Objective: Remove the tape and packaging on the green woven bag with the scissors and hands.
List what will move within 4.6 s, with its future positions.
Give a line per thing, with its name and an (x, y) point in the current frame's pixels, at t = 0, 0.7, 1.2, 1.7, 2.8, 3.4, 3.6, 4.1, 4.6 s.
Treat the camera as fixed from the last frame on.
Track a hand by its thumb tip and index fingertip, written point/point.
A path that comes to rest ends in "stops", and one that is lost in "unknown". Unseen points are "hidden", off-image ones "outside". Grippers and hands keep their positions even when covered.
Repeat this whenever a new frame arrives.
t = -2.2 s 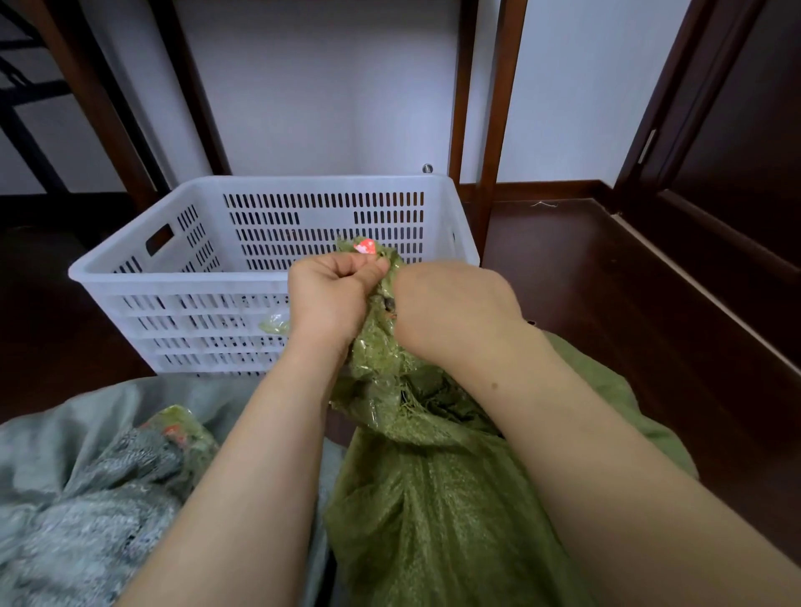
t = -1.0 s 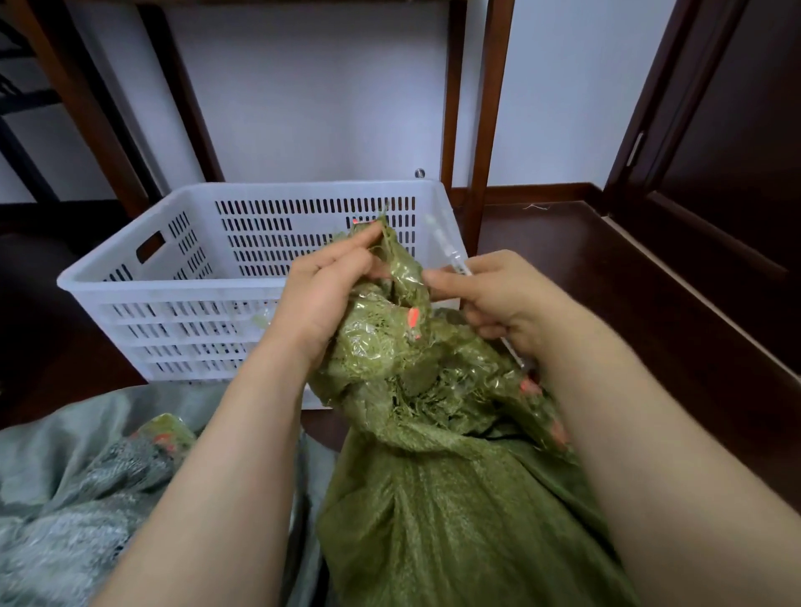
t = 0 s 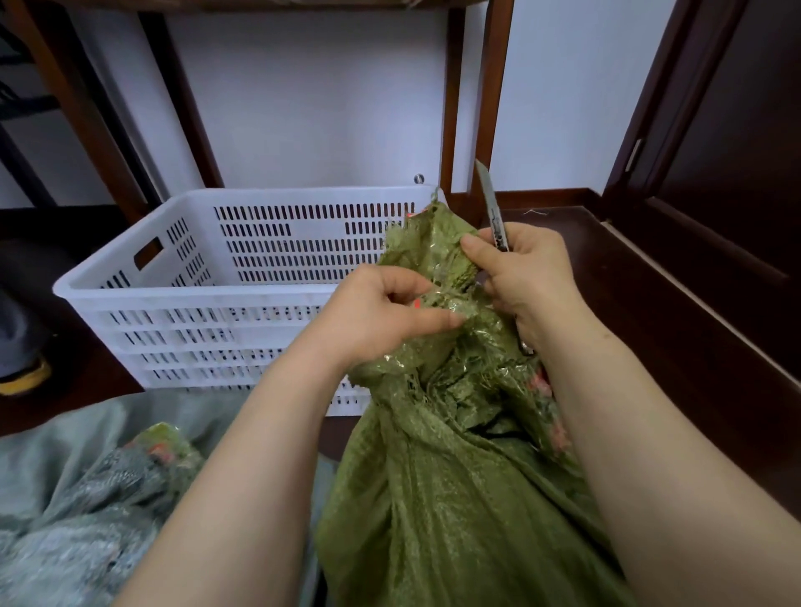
green woven bag: (451, 463) (466, 471) (450, 470) (430, 479) (448, 471) (428, 475) (426, 482) (445, 473) (449, 465)
slim metal utility knife: (502, 248) (481, 284) (427, 313) hidden (431, 296) (525, 332) (504, 318) (456, 287) (504, 251)
left hand: (467, 310)/(444, 314) (387, 260)/(398, 292) (405, 265)/(398, 297) (389, 268)/(384, 282) (335, 266)/(377, 288) (389, 285)/(392, 292) (385, 279)/(373, 306) (392, 275)/(404, 274) (437, 323)/(425, 284)
right hand: (461, 236)/(469, 244) (470, 274)/(481, 314) (434, 306)/(446, 322) (408, 347)/(421, 353) (421, 287)/(436, 311) (406, 319)/(390, 305) (411, 333)/(412, 343) (402, 300)/(423, 310) (466, 242)/(476, 250)

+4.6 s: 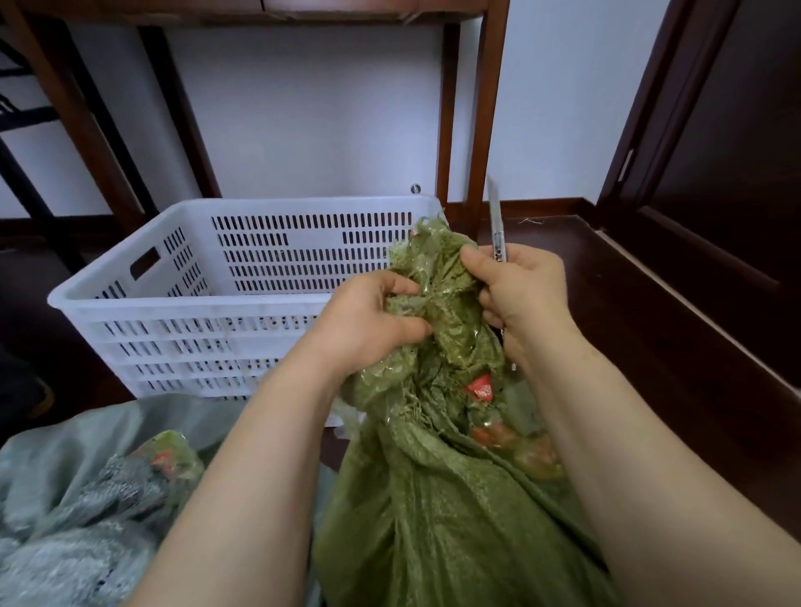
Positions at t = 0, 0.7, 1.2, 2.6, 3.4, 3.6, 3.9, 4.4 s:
slim metal utility knife: (501, 260) (508, 265) (508, 257) (470, 295) (562, 317) (556, 328) (568, 332) (432, 355)
left hand: (434, 332)/(423, 293) (455, 334)/(429, 296) (474, 326)/(433, 263) (396, 293)/(384, 292) (408, 300)/(417, 284) (413, 297)/(411, 280) (406, 289)/(399, 267) (387, 303)/(378, 287)
right hand: (463, 251)/(473, 259) (457, 252)/(468, 265) (457, 257)/(468, 258) (459, 283)/(472, 319) (429, 316)/(424, 322) (439, 327)/(423, 323) (449, 328)/(433, 321) (450, 340)/(461, 346)

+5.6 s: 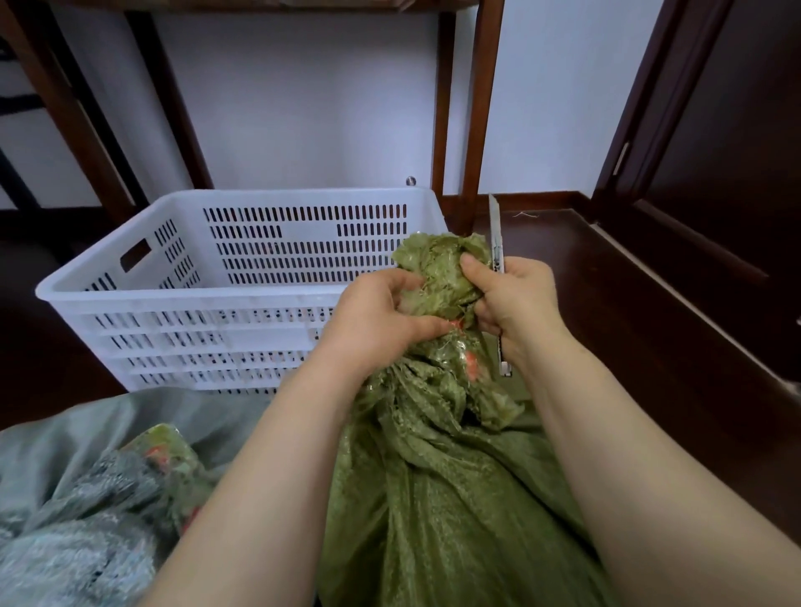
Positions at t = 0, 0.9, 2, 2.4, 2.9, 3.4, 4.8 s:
slim metal utility knife: (499, 273) (455, 276) (559, 320) (430, 327) (422, 342) hidden (499, 265)
left hand: (460, 323)/(431, 277) (369, 255)/(379, 284) (400, 274)/(381, 320) (399, 270)/(381, 326) (384, 277)/(365, 326) (348, 242)/(395, 288) (416, 317)/(426, 316)
right hand: (462, 255)/(475, 274) (441, 273)/(444, 307) (423, 311)/(421, 311) (451, 325)/(466, 334) (435, 335)/(455, 347) (432, 255)/(456, 298) (455, 226)/(461, 260)

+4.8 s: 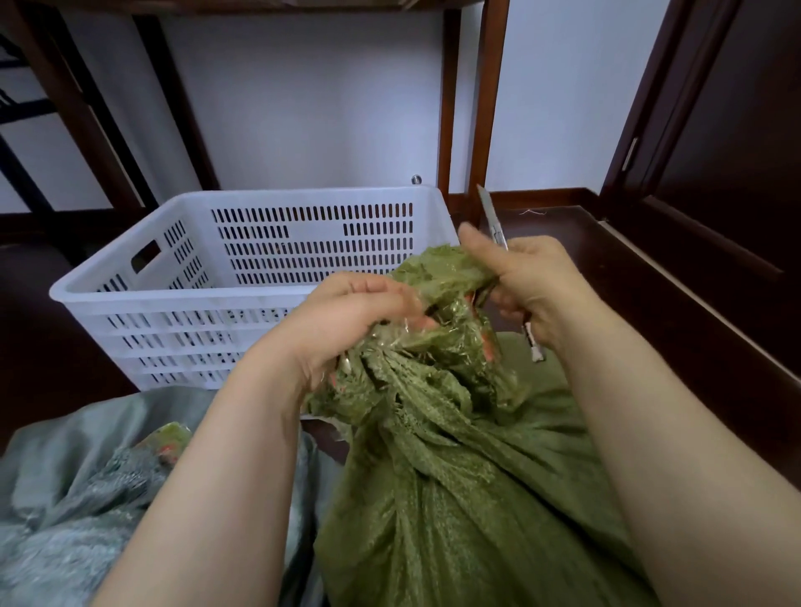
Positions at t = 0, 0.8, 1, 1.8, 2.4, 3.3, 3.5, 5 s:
green woven bag: (461, 461) (470, 460) (471, 458) (472, 462) (465, 461) (481, 470) (476, 475) (471, 472)
slim metal utility knife: (507, 263) (459, 304) (456, 293) (455, 305) (452, 304) (531, 206) (475, 275) (504, 264)
left hand: (424, 315)/(433, 315) (392, 271)/(386, 299) (389, 297)/(397, 285) (409, 321)/(394, 278) (412, 328)/(409, 304) (390, 316)/(400, 336) (432, 299)/(443, 300) (456, 280)/(417, 310)
right hand: (462, 224)/(468, 257) (446, 313)/(470, 338) (441, 297)/(458, 317) (443, 308)/(456, 327) (435, 314)/(441, 324) (520, 205)/(518, 225) (429, 269)/(459, 303) (465, 245)/(468, 265)

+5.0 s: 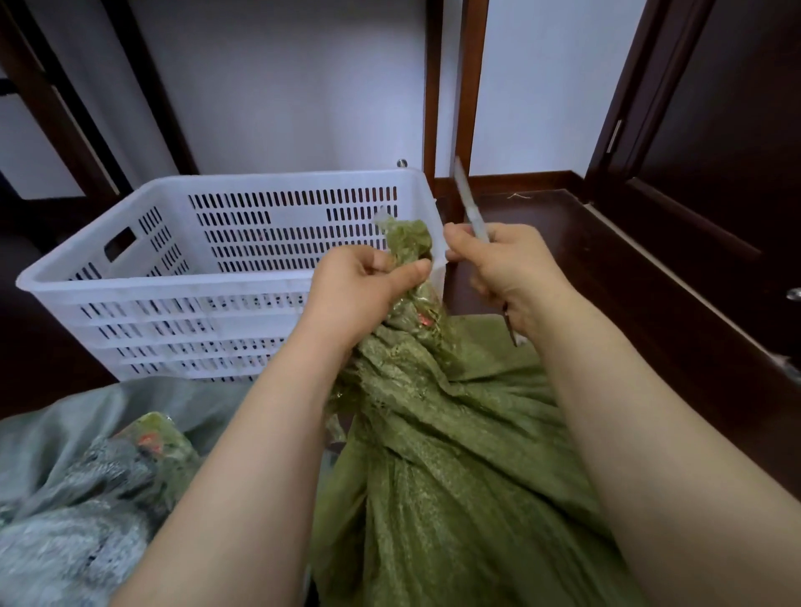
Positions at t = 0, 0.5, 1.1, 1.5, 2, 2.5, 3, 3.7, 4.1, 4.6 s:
green woven bag: (451, 451) (442, 432) (444, 442) (438, 438) (436, 447) (442, 447) (453, 435) (433, 450) (434, 452) (448, 451)
slim metal utility knife: (483, 244) (478, 260) (469, 246) (478, 234) (466, 253) (468, 262) (436, 252) (520, 301) (539, 305) (470, 281)
left hand: (434, 260)/(396, 292) (412, 271)/(419, 280) (418, 296)/(405, 300) (428, 281)/(379, 265) (445, 301)/(427, 291) (394, 303)/(390, 275) (368, 247)/(366, 257) (377, 253)/(390, 250) (348, 249)/(348, 274) (349, 239)/(356, 241)
right hand: (444, 225)/(447, 245) (438, 242)/(449, 257) (425, 230)/(443, 248) (439, 217)/(444, 236) (428, 247)/(434, 261) (453, 214)/(433, 259) (415, 256)/(424, 278) (406, 293)/(391, 289) (414, 314)/(423, 328) (405, 250)/(428, 287)

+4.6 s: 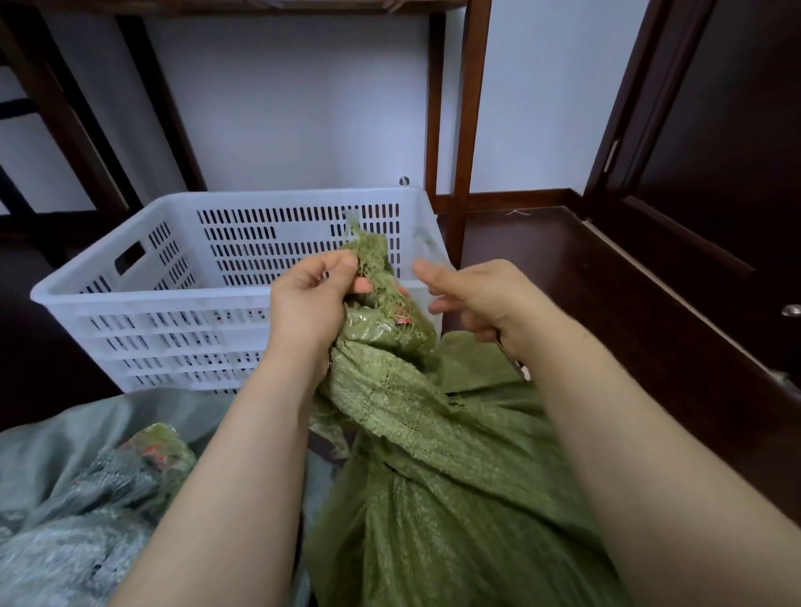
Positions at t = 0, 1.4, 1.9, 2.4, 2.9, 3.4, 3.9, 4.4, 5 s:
green woven bag: (448, 463) (447, 472) (441, 466) (448, 467) (453, 460) (443, 463) (427, 467) (425, 467) (443, 465)
slim metal utility knife: (469, 298) (479, 324) (498, 290) (468, 298) (431, 290) (459, 290) (507, 314) (522, 320) (473, 311)
left hand: (354, 256)/(361, 259) (430, 318)/(423, 270) (397, 308)/(420, 304) (407, 277)/(403, 303) (360, 259)/(362, 299) (375, 252)/(370, 296) (377, 263)/(374, 303) (338, 260)/(342, 291) (375, 261)/(368, 282)
right hand: (408, 268)/(429, 303) (435, 240)/(437, 284) (459, 247)/(483, 278) (440, 236)/(429, 269) (415, 286)/(424, 306) (416, 283)/(422, 284) (406, 301)/(393, 298) (406, 314)/(409, 312) (431, 283)/(436, 305)

